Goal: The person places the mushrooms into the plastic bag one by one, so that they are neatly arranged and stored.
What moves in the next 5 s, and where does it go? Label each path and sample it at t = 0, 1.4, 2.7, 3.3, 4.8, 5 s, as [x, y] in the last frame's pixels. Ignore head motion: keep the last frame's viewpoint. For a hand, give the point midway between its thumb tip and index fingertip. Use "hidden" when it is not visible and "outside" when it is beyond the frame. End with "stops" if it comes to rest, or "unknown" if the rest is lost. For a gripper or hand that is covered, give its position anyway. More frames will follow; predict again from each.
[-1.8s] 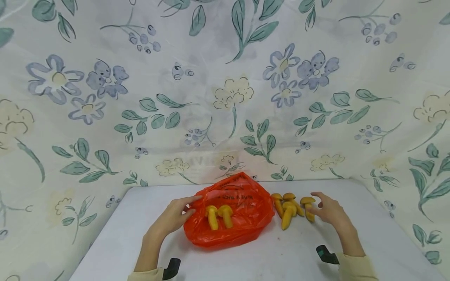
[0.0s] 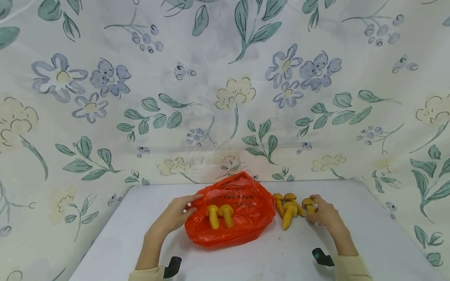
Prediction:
yellow mushroom: [310, 208] [312, 206] [310, 201] [308, 199] [288, 199] [286, 197]
right hand: [297, 206] [298, 204] [297, 199] [294, 198] [275, 197] [273, 195]

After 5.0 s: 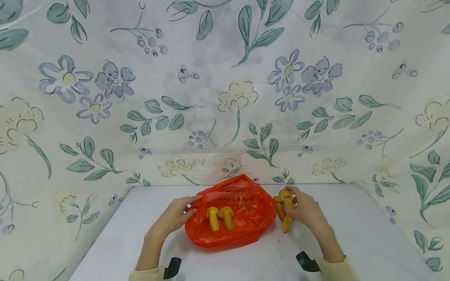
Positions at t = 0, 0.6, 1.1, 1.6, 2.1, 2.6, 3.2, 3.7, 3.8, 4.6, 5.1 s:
yellow mushroom: [287, 200] [277, 195] [266, 196] [256, 200] [250, 205] [246, 208] [241, 213] [240, 216] stops
right hand: [274, 198] [264, 192] [253, 194] [244, 198] [238, 202] [233, 205] [227, 210] [227, 213] [227, 214] [232, 208] [246, 204]

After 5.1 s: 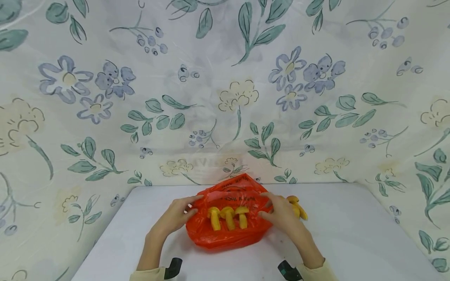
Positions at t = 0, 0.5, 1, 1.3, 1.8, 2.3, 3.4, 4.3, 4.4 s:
right hand: [248, 204] [269, 200] [288, 200] [291, 202] [289, 204] [289, 204] [294, 207] stops

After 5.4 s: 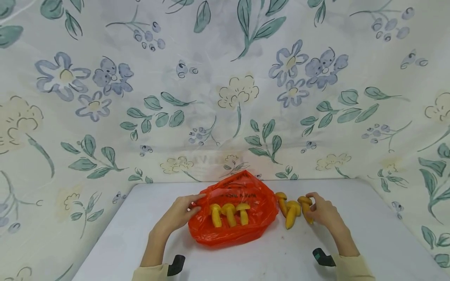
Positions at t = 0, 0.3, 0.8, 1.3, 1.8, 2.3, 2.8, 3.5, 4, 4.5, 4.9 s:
yellow mushroom: [306, 208] [307, 207] [308, 202] [308, 199] [303, 199] [295, 198] [283, 195] [264, 200] [258, 204] [257, 208] [257, 211]
right hand: [295, 204] [296, 203] [297, 198] [297, 196] [292, 195] [284, 196] [272, 192] [252, 196] [247, 200] [247, 204] [247, 207]

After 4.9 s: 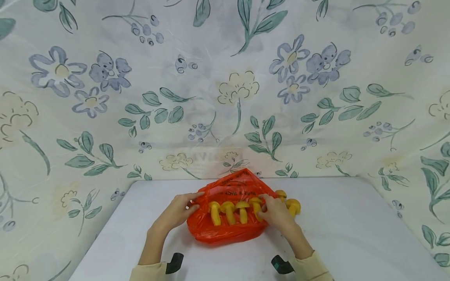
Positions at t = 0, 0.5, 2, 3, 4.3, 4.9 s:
right hand: [246, 204] [247, 204] [259, 194] [277, 194] [280, 207] [283, 207]

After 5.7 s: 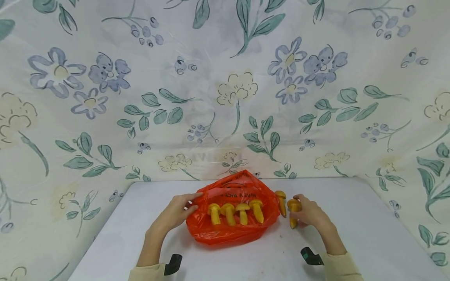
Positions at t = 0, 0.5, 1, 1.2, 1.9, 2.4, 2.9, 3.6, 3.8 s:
yellow mushroom: [293, 212] [293, 212] [294, 210] [294, 209] [293, 202] [291, 199] [283, 200] [264, 199] [258, 199]
right hand: [280, 206] [279, 206] [280, 204] [280, 202] [279, 196] [277, 193] [269, 193] [250, 191] [244, 192]

